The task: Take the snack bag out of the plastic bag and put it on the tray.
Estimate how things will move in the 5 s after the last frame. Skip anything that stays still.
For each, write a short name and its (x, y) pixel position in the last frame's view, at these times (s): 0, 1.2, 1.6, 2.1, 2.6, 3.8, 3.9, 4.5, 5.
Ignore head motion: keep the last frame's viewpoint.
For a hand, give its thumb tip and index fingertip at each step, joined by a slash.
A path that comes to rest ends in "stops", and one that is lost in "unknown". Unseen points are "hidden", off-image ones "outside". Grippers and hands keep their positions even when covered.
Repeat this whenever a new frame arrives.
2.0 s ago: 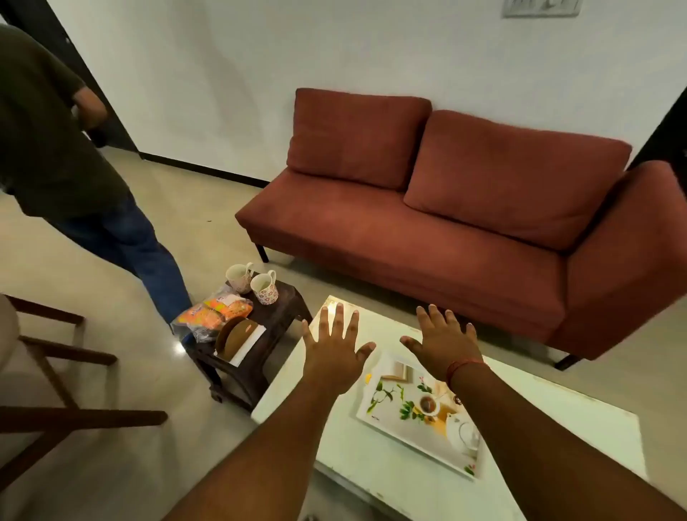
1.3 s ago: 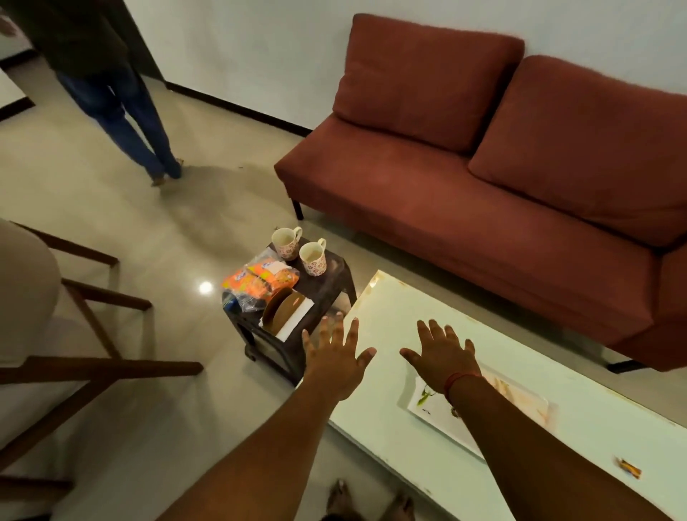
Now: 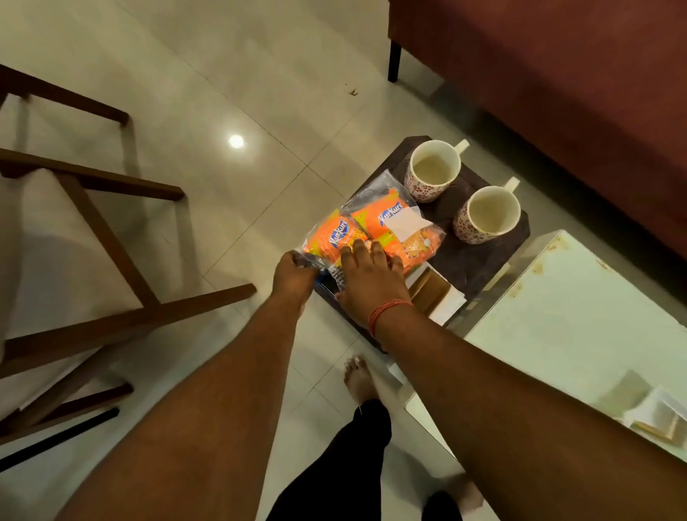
clear zip plastic bag: (370, 228) outside outside hidden outside outside outside outside outside
left hand: (323, 271)/(310, 256) outside unknown
right hand: (336, 291)/(347, 243) outside outside unknown

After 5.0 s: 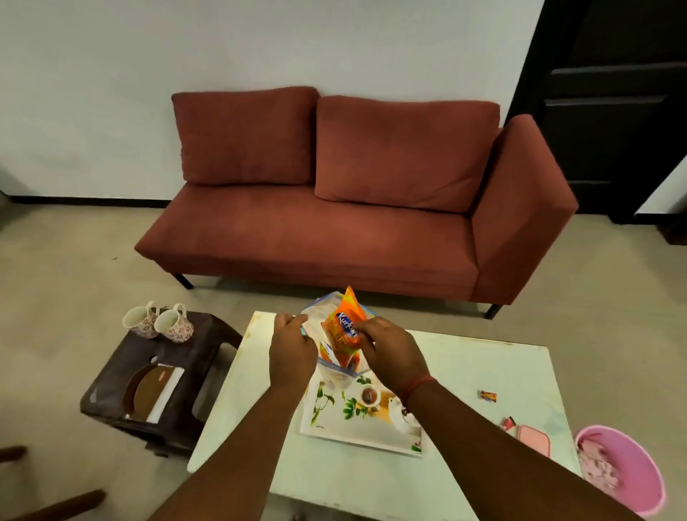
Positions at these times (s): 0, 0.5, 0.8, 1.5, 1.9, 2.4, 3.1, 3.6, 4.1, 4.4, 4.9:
clear zip plastic bag: (331, 338) (287, 373) (278, 373) (304, 372) (372, 368) (380, 353) (285, 370) (278, 369) (342, 362) (407, 385) (370, 363)
orange Kurkure snack packet: (345, 322) (405, 362) (378, 397) (372, 416) (368, 427) stops
orange Kurkure snack packet: hidden hidden hidden (292, 374) (364, 376) (361, 379) (370, 379) (367, 382) hidden hidden hidden
orange Kurkure snack packet: hidden hidden hidden hidden hidden hidden (266, 373) (266, 373) (266, 373) (385, 391) (363, 382)
left hand: (304, 331)/(305, 316) (254, 374)/(252, 352) (244, 376)/(243, 351) (273, 374)/(276, 346) (333, 369)/(336, 334) (346, 360)/(340, 328) (250, 375)/(253, 349) (247, 379)/(249, 348) (307, 381)/(316, 344) (366, 384)/(377, 344) (344, 375)/(340, 338)
right hand: (360, 331)/(353, 322) (408, 375)/(409, 363) (352, 403)/(370, 394) (338, 379)/(332, 371) (357, 400)/(348, 386) (373, 374)/(370, 371) (383, 380)/(373, 379) (333, 389)/(343, 384) (341, 378)/(336, 374) (378, 406)/(388, 390) (371, 371)/(370, 375)

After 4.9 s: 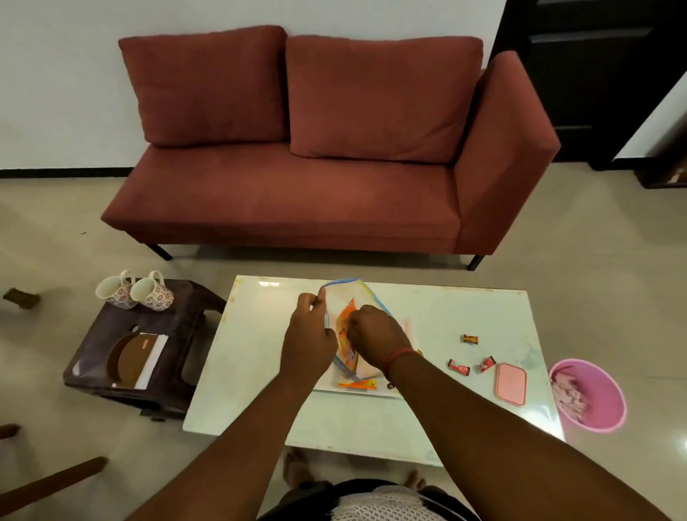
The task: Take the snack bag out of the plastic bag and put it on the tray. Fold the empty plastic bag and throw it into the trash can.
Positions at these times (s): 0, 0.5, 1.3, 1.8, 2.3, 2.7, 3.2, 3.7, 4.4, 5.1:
clear zip plastic bag: (352, 312) (266, 329) (286, 325) (347, 286) (361, 265) (369, 277) (345, 233) (358, 229) (353, 231) (361, 221)
orange Kurkure snack packet: (347, 331) (367, 320) (330, 363) stops
left hand: (327, 325)/(320, 289) (240, 338)/(225, 309) (257, 325)/(250, 293) (344, 297)/(333, 268) (353, 273)/(319, 242) (315, 245)/(317, 244) (263, 179)/(268, 189) (283, 203)/(273, 176) (290, 181)/(292, 186) (331, 194)/(341, 204)
right hand: (354, 319)/(354, 324) (383, 316)/(375, 320) (336, 328)/(332, 330) (367, 304)/(355, 291) (407, 297)/(381, 277) (426, 258)/(405, 240) (382, 222)/(389, 207) (425, 200)/(423, 204) (408, 212)/(419, 204) (380, 204)/(368, 184)

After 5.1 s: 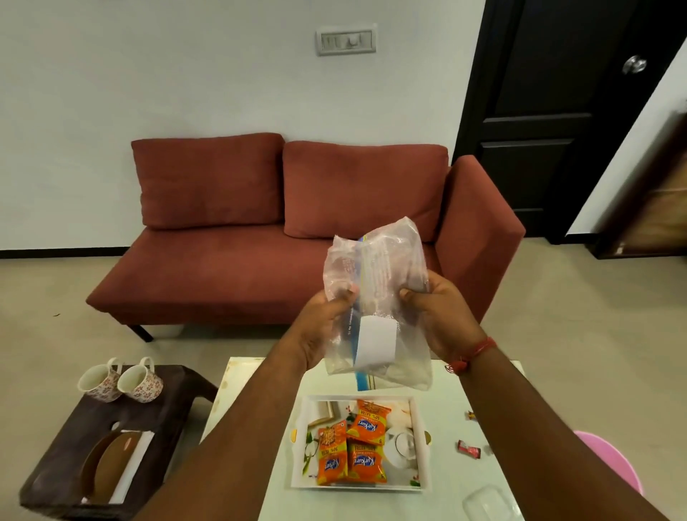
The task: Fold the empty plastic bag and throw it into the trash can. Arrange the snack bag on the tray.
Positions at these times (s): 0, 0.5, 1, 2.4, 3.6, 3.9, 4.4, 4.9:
clear zip plastic bag: (377, 306) (380, 329) (412, 334) (559, 391) (592, 470) stops
left hand: (356, 286)/(363, 293) (358, 293)/(361, 297) (386, 305)/(410, 306) (623, 382)/(606, 373) (597, 475)/(577, 434) (601, 469)/(568, 428) (536, 476)/(499, 429) (413, 485)/(374, 434)
right hand: (399, 293)/(388, 277) (414, 304)/(404, 295) (447, 335)/(437, 314) (648, 435)/(623, 387) (604, 477)/(615, 460) (619, 473)/(625, 447) (554, 459)/(565, 422) (426, 466)/(439, 415)

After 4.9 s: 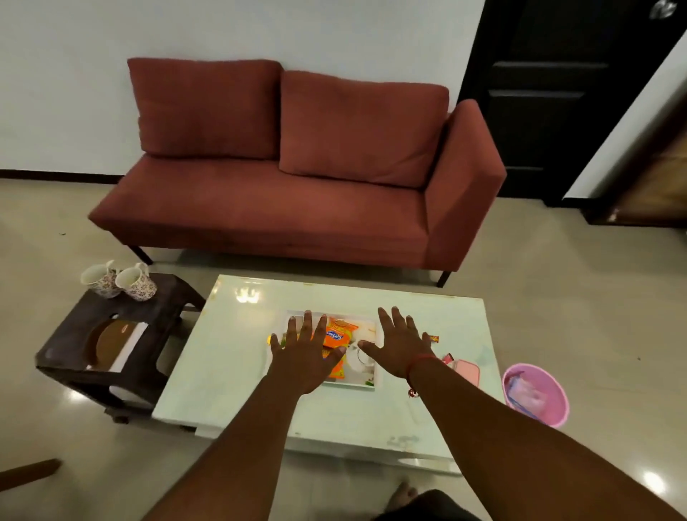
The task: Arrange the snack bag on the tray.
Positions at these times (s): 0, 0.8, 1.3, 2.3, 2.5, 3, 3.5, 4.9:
orange Kurkure snack packet: (336, 366) (336, 366) (336, 366) (336, 366) (336, 366) (336, 366) (332, 356) (363, 342)
orange Kurkure snack packet: (339, 334) (339, 334) (339, 334) (367, 334) (370, 330) stops
left hand: (344, 345)/(322, 315) (316, 324)/(307, 303) (309, 338)/(303, 322) (353, 342)/(353, 330) (362, 340)/(363, 334) (353, 336)/(352, 324) (329, 360)/(338, 342) (354, 364)/(353, 355)
right hand: (360, 340)/(382, 308) (333, 324)/(356, 306) (325, 350)/(348, 337) (386, 325)/(388, 318) (389, 318)/(389, 313) (388, 331)/(394, 326) (333, 383)/(334, 386) (392, 351)/(398, 348)

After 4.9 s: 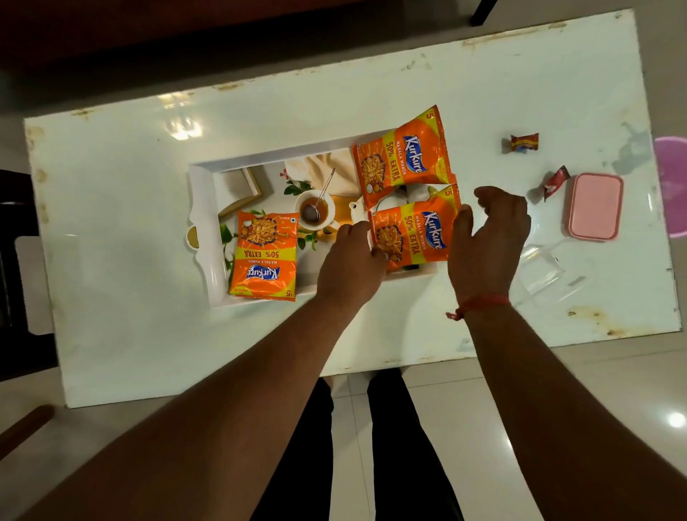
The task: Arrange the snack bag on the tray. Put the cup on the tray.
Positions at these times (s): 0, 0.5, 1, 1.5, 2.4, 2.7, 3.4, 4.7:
orange Kurkure snack packet: (415, 231) (378, 237) (378, 237) (378, 237) (378, 237) (378, 237) (378, 237) hidden
orange Kurkure snack packet: (265, 256) (264, 258) (291, 252) (343, 217) (375, 208) (362, 208) (339, 217) hidden
left hand: (379, 245)/(371, 224) (263, 225)/(264, 211) (268, 231)/(253, 231) (315, 234)/(305, 215) (353, 224)/(348, 199) (328, 233)/(318, 208) (166, 273)/(143, 234) outside
right hand: (467, 207)/(475, 194) (290, 298)/(307, 288) (323, 245)/(327, 237) (381, 201)/(381, 182) (409, 196)/(418, 169) (359, 217)/(375, 182) (194, 263)/(228, 198) outside

